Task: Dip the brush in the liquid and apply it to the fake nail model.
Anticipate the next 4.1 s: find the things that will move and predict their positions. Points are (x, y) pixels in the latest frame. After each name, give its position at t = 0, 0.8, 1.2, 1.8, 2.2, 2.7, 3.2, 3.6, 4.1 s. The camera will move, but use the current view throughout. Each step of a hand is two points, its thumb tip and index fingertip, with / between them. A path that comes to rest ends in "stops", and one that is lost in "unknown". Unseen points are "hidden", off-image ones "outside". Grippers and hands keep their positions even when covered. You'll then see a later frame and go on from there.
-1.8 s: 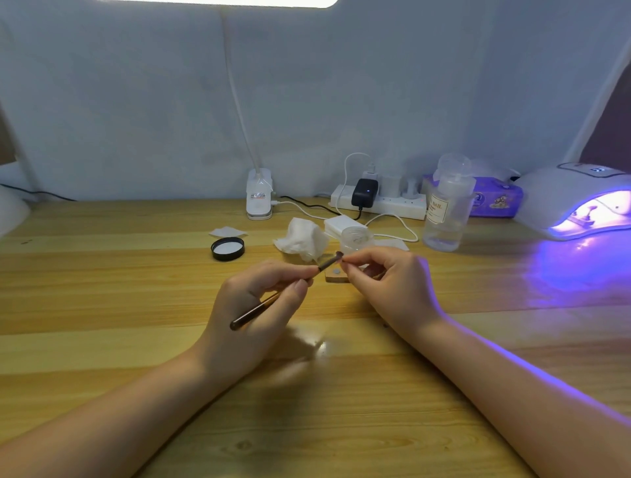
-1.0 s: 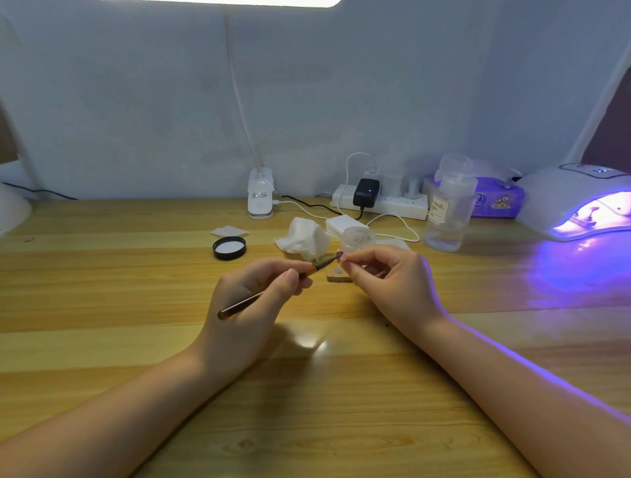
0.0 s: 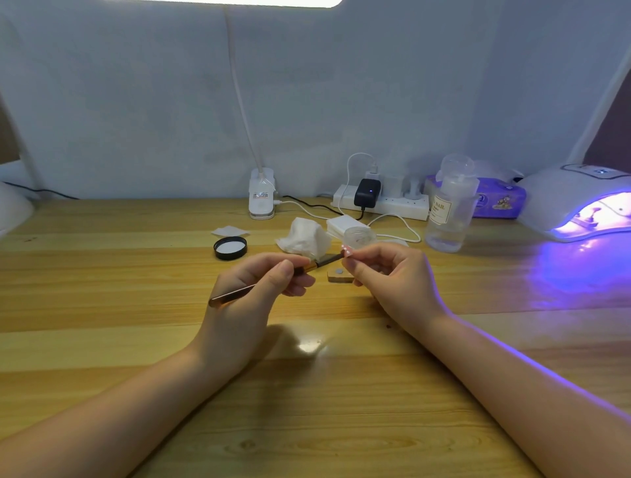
brown-handled nail brush: (276, 279) (260, 266) (262, 267) (264, 268) (264, 268) (265, 267) (265, 268) (267, 269) (270, 271)
pink fake nail on metal peg: (348, 254) (354, 241) (338, 248) (341, 261) (339, 263) (336, 271) stops
left hand: (286, 267)/(305, 262) (266, 252)/(284, 245) (269, 251)/(285, 245) (273, 254)/(287, 246) (273, 254)/(287, 245) (274, 254)/(288, 247) (274, 255)/(288, 246) (276, 257)/(290, 247) (280, 258)/(293, 250)
right hand: (346, 261)/(345, 256) (350, 244)/(352, 246) (335, 248)/(338, 256) (336, 256)/(341, 271) (336, 265)/(340, 277) (334, 259)/(356, 268) (353, 270)/(358, 275) (347, 266)/(353, 272) (347, 266)/(349, 270)

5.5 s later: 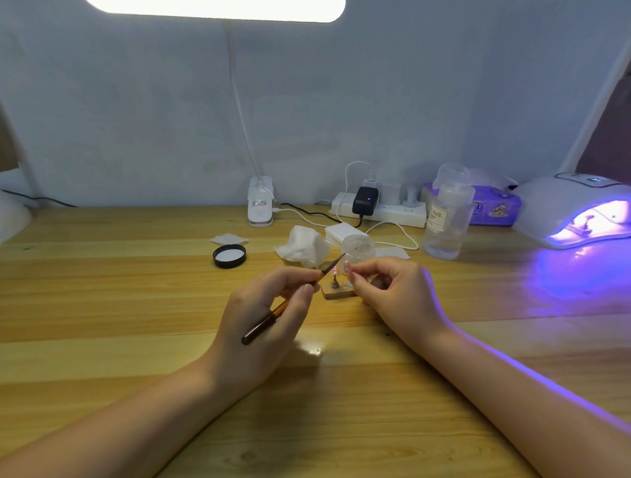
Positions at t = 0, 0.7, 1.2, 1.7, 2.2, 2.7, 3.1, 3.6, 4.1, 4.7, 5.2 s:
brown-handled nail brush: (293, 299) (295, 301) (291, 296) (286, 295) (292, 299) (294, 300) (294, 297) (295, 299) (294, 304) (293, 205) (353, 210)
left hand: (310, 287)/(322, 273) (315, 290)/(328, 274) (307, 287)/(320, 277) (299, 286)/(315, 280) (311, 293)/(324, 281) (312, 292)/(324, 279) (312, 290)/(325, 275) (315, 292)/(326, 277) (317, 295)/(328, 286) (312, 201)/(322, 211) (358, 209)/(353, 226)

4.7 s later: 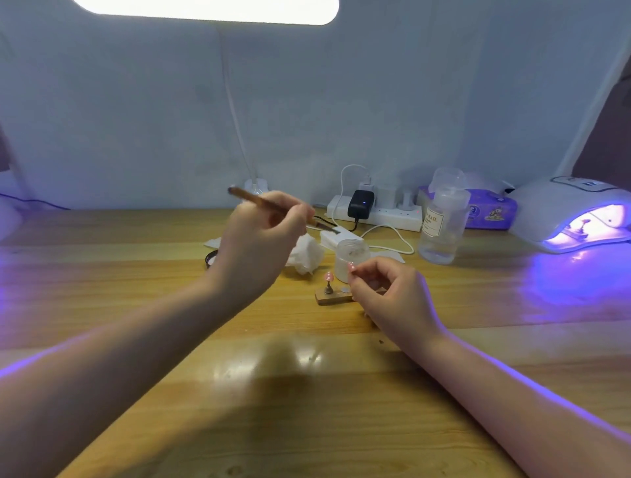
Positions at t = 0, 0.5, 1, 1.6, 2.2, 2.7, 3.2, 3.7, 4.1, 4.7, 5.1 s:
brown-handled nail brush: (285, 210) (347, 214) (333, 204) (310, 190) (286, 301) (288, 309) (290, 306) (286, 304) (281, 303) (284, 302) (279, 307)
pink fake nail on metal peg: (352, 269) (347, 271) stops
left hand: (304, 206)/(315, 217) (352, 214)/(348, 230) (338, 200)/(340, 218) (316, 184)/(322, 200) (307, 290)/(318, 278) (313, 298)/(320, 284) (310, 298)/(321, 283) (308, 295)/(320, 281) (307, 290)/(314, 282) (304, 292)/(315, 280) (300, 293)/(318, 291)

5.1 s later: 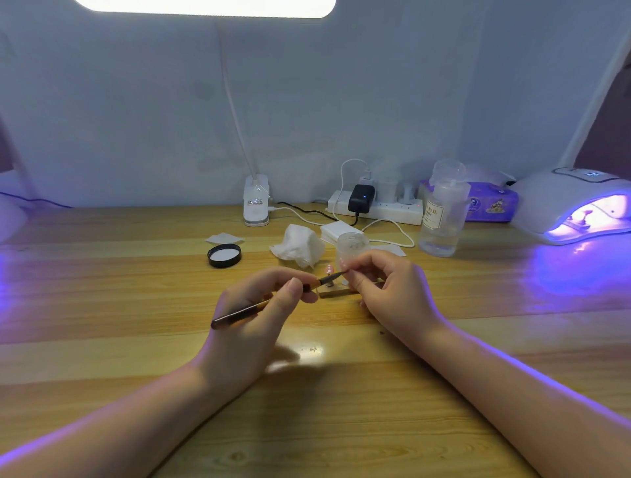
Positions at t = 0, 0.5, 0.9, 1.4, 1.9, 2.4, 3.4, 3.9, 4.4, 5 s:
brown-handled nail brush: (279, 299) (279, 290) (280, 296) (281, 307) (277, 302) (276, 300) (274, 292) (274, 294) (274, 291) (268, 289)
left hand: (299, 284)/(318, 283) (297, 279)/(312, 269) (303, 284)/(314, 277) (303, 295)/(319, 290) (298, 286)/(317, 285) (301, 284)/(315, 282) (291, 279)/(309, 273) (295, 279)/(312, 279) (292, 277)/(308, 274) (285, 274)/(300, 271)

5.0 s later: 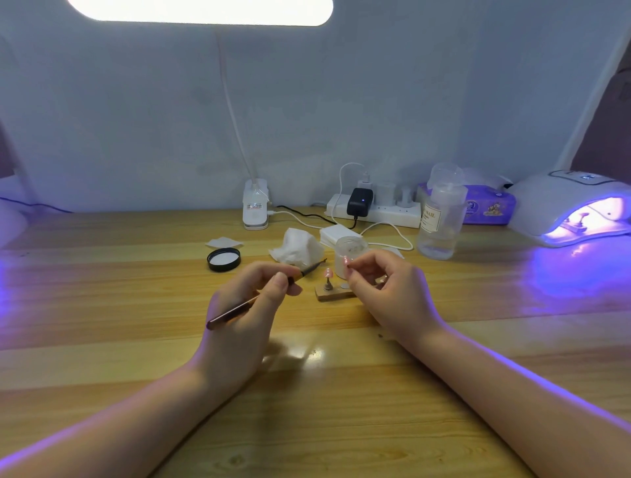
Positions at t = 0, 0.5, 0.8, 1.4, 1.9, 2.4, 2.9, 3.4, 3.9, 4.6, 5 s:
brown-handled nail brush: (267, 294) (273, 294) (273, 293) (270, 293) (273, 293) (276, 293) (273, 295) (289, 308) (290, 308) (278, 307) (275, 293)
pink fake nail on metal peg: (347, 263) (338, 275) (343, 276) (343, 279) (343, 279) (343, 277) (343, 277) (340, 274) (341, 274) (341, 271) (339, 268)
left hand: (283, 278)/(299, 275) (290, 279)/(305, 275) (290, 278)/(305, 273) (285, 277)/(301, 272) (291, 281)/(304, 273) (293, 282)/(306, 273) (291, 285)/(302, 275) (310, 296)/(321, 280) (310, 296)/(322, 281) (303, 292)/(316, 288) (289, 282)/(306, 278)
right hand: (347, 270)/(344, 268) (337, 275)/(340, 279) (339, 275)/(344, 283) (357, 271)/(364, 279) (353, 271)/(360, 282) (332, 275)/(340, 280) (344, 278)/(343, 280) (347, 279)/(344, 272) (348, 278)/(346, 276) (346, 276)/(341, 270) (336, 273)/(335, 270)

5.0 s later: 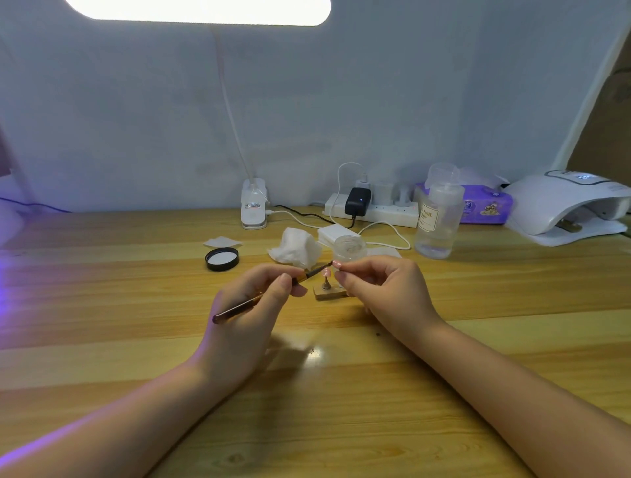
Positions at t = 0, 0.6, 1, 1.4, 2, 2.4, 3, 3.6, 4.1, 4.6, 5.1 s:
brown-handled nail brush: (273, 292) (271, 290) (272, 294) (269, 289) (269, 288) (281, 289) (355, 279) (378, 273) (376, 259) (368, 269) (372, 272)
pink fake nail on metal peg: (337, 267) (340, 266) (340, 264) (335, 272) (344, 274) hidden hidden (344, 282) (344, 282) hidden hidden
crumpled white tissue: (296, 247) (296, 247) (296, 247) (296, 247) (296, 247) (296, 247) (296, 247) (298, 238) (333, 266) (325, 283) (326, 278)
left hand: (287, 281)/(304, 277) (288, 278)/(303, 272) (288, 281)/(305, 278) (285, 276)/(300, 268) (286, 278)/(301, 269) (299, 280)/(293, 277) (283, 269)/(294, 251) (285, 229)/(283, 234) (332, 272)/(331, 243) (313, 234)/(316, 273) (327, 252)/(339, 253)
right hand: (334, 272)/(333, 269) (336, 271)/(338, 266) (335, 268)/(338, 270) (329, 270)/(338, 280) (338, 276)/(341, 285) (335, 275)/(327, 238) (319, 285)/(342, 268) (355, 246)/(336, 233) (348, 234)/(341, 199) (336, 246)/(321, 210) (337, 246)/(320, 212)

